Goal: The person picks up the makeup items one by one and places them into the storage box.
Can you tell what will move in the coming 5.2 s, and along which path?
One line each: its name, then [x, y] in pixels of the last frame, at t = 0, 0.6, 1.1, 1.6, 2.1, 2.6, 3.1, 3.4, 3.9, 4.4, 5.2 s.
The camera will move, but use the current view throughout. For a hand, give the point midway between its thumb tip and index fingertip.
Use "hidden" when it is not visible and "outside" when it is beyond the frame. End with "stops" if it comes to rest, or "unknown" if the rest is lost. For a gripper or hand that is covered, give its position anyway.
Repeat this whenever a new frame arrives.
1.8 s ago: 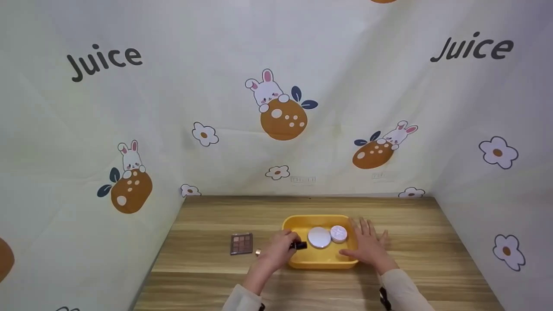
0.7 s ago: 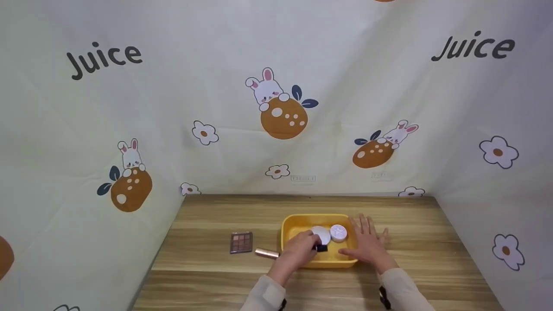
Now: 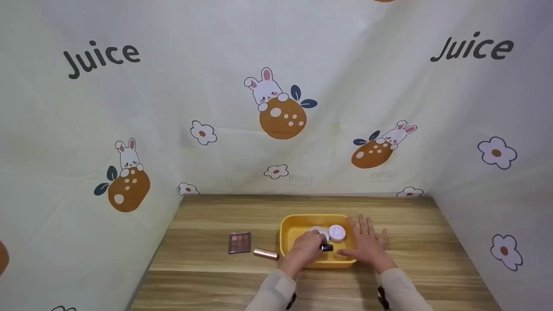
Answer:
black lipstick tube: [325, 248] [326, 253] [327, 254] [328, 257] [328, 259] hidden hidden hidden [322, 260] stops
left hand: [320, 250] [321, 257] [322, 258] [323, 257] [324, 260] [324, 261] [320, 253] [317, 247] [303, 237] [283, 234] [261, 250]

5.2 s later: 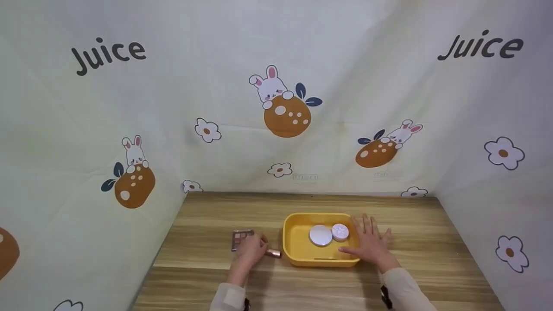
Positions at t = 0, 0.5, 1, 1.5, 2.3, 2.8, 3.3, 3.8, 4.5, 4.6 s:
rose gold lipstick tube: [272, 252] [272, 252] [273, 251] [274, 252] [274, 242] [276, 233] [289, 231] [301, 232] [312, 235] [314, 236]
left hand: [264, 247] [263, 252] [268, 254] [271, 255] [270, 244] [272, 235] [285, 233] [296, 234] [307, 238] [308, 239]

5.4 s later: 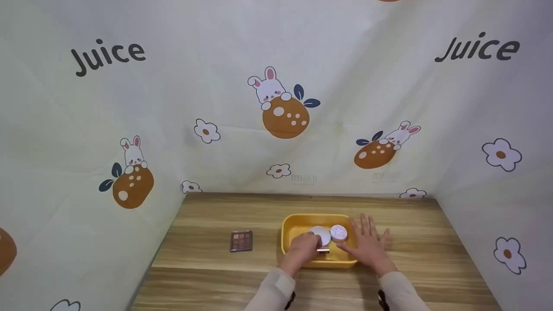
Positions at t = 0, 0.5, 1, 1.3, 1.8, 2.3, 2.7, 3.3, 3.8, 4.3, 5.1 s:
left hand: [318, 253] [321, 257] [320, 259] [323, 258] [326, 259] [325, 259] [323, 254] [315, 242] [300, 229] [284, 223] [263, 225]

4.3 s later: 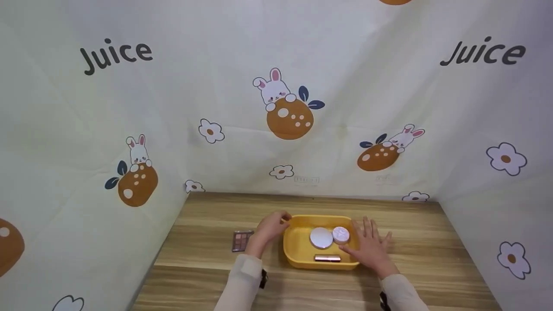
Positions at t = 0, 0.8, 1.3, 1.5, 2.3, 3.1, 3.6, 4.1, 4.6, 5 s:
eyeshadow palette: [242, 240] [242, 240] [242, 240] [242, 240] [248, 240] [249, 241] [254, 236] [264, 228] [275, 225] [283, 224]
left hand: [286, 224] [265, 226] [257, 230] [254, 232] [249, 243] [246, 242] [250, 237] [260, 231] [270, 228] [277, 226]

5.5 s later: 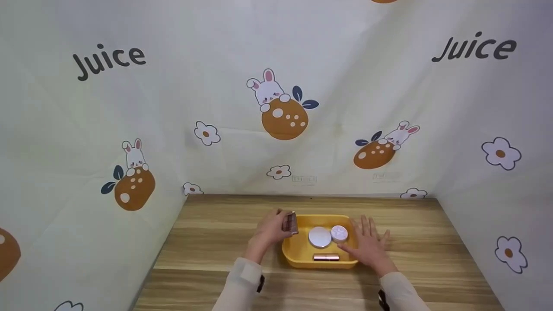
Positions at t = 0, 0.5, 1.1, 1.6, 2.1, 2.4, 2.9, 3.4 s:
eyeshadow palette: [290, 223] [300, 227] [304, 234] [304, 239] [304, 244] stops
left hand: [288, 225] [298, 229] [302, 236] [301, 240] stops

